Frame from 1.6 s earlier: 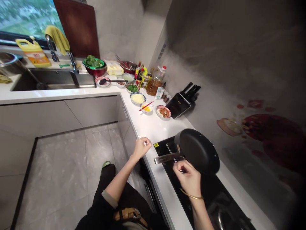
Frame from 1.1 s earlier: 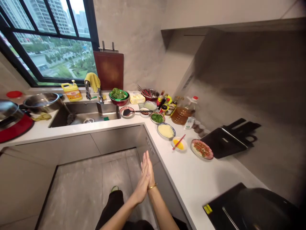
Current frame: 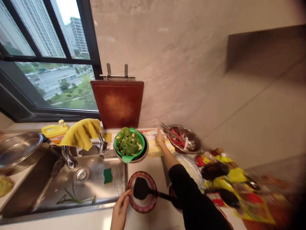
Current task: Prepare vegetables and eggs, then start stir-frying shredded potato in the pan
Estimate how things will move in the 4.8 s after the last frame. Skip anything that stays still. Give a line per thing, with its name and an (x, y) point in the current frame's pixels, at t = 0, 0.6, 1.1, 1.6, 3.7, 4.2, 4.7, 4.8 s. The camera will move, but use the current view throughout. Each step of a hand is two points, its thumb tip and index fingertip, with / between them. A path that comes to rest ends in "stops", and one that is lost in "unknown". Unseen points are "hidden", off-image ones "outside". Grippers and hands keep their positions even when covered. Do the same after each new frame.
black spatula with red band: (157, 194) (157, 194) (157, 194) (159, 193) outside hidden hidden hidden
white paper towel: hidden (143, 171) (110, 221) (108, 213) hidden hidden hidden hidden
left hand: (129, 198)/(131, 192) (129, 162)/(137, 159) unknown
right hand: (156, 134)/(157, 130) (145, 171)/(141, 158) outside/(122, 211) (164, 203)/(166, 189) unknown

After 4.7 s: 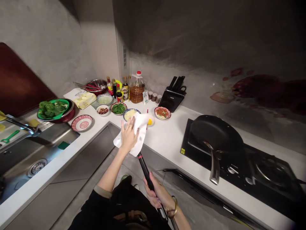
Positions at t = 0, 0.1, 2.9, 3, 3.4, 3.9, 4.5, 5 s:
black spatula with red band: (141, 159) (142, 156) (144, 135) (146, 136) (171, 145) outside hidden hidden
white paper towel: (134, 133) (136, 135) (146, 148) (148, 152) (166, 161) outside hidden hidden
left hand: (137, 129)/(137, 122) (142, 134)/(144, 124) (140, 147)/(145, 155) (141, 146)/(144, 154) (161, 164)/(161, 158) outside unknown
right hand: (150, 170)/(146, 184) (153, 165)/(146, 179) (144, 166)/(135, 170) (143, 164)/(135, 169) (160, 172)/(162, 166) outside unknown

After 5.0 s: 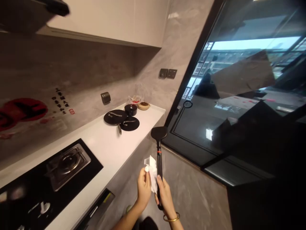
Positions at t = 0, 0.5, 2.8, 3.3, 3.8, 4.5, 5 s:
black spatula with red band: (159, 153) (167, 123) (151, 104) (155, 105) (156, 108) (128, 136) (105, 152)
white paper towel: (152, 171) (154, 130) (141, 106) (145, 107) (147, 113) (125, 167) (92, 188)
beige clay pot: (143, 107) (143, 107) (147, 111) (150, 112) (153, 117) (128, 155) (105, 171)
brown glazed clay pot lid: (144, 103) (144, 103) (147, 110) (150, 111) (152, 115) (126, 154) (102, 169)
left hand: (148, 171)/(150, 170) (151, 124)/(151, 129) (141, 103)/(142, 104) (144, 104)/(144, 105) (145, 109)/(145, 110) (115, 160)/(118, 161) (83, 185)/(87, 183)
right hand: (156, 176)/(152, 180) (171, 130)/(170, 133) (153, 107)/(152, 108) (156, 107)/(156, 110) (159, 113)/(159, 114) (137, 144)/(139, 145) (112, 160)/(114, 159)

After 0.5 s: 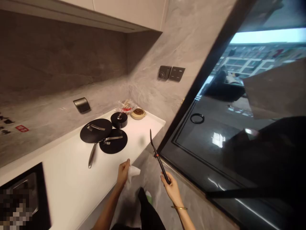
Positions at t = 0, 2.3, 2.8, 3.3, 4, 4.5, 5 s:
black spatula with red band: (157, 156) (146, 112) (150, 114) (150, 120) (87, 182) (48, 205) (40, 206)
white paper towel: (133, 172) (133, 114) (137, 117) (135, 129) outside outside outside
beige clay pot: (138, 115) (141, 120) (144, 123) (146, 132) (87, 212) outside (46, 226)
brown glazed clay pot lid: (139, 112) (140, 119) (144, 121) (144, 130) (82, 212) outside (41, 225)
left hand: (129, 160)/(128, 169) (134, 110)/(134, 111) (136, 113)/(136, 114) (132, 123)/(134, 124) outside outside outside
right hand: (161, 175)/(161, 175) (147, 116)/(147, 117) (151, 118)/(151, 120) (153, 128)/(153, 129) (98, 202)/(104, 198) (51, 228)/(62, 218) outside/(49, 220)

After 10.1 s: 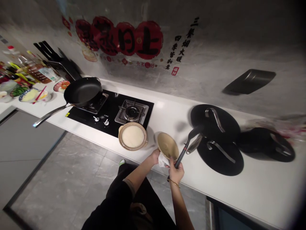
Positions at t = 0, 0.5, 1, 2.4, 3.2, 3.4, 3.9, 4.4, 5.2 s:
black spatula with red band: hidden (181, 146) (180, 151) (133, 150) (132, 151) (133, 151) (142, 149) (95, 128) (62, 96)
white paper towel: (164, 160) (158, 167) (153, 174) hidden (115, 163) (112, 164) (110, 162) (78, 156) (18, 126)

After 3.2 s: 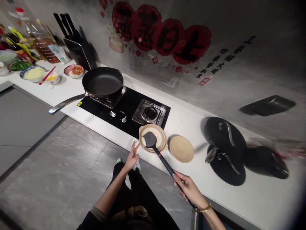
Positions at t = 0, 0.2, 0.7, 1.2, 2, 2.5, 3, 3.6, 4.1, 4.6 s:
black spatula with red band: (160, 155) (161, 155) (172, 155) (132, 128) (92, 84) (104, 82) (104, 80) (108, 81) (106, 80) (109, 82)
white paper towel: (136, 165) (134, 165) (133, 164) (103, 154) (33, 111) (91, 74) (98, 78) (115, 88) (102, 77) (107, 94)
left hand: (139, 157)/(135, 141) (137, 155)/(132, 141) (135, 155)/(131, 143) (105, 149)/(107, 138) (34, 112)/(32, 107) (88, 75)/(92, 75) (98, 80)/(98, 81) (114, 87)/(116, 88) (100, 79)/(103, 79) (108, 93)/(110, 93)
right hand: (172, 174)/(172, 181) (173, 174)/(174, 183) (185, 177)/(185, 188) (140, 153)/(140, 158) (92, 99)/(96, 100) (97, 99)/(101, 101) (90, 92)/(95, 93) (93, 93)/(98, 94) (92, 92)/(99, 93) (94, 94)/(100, 95)

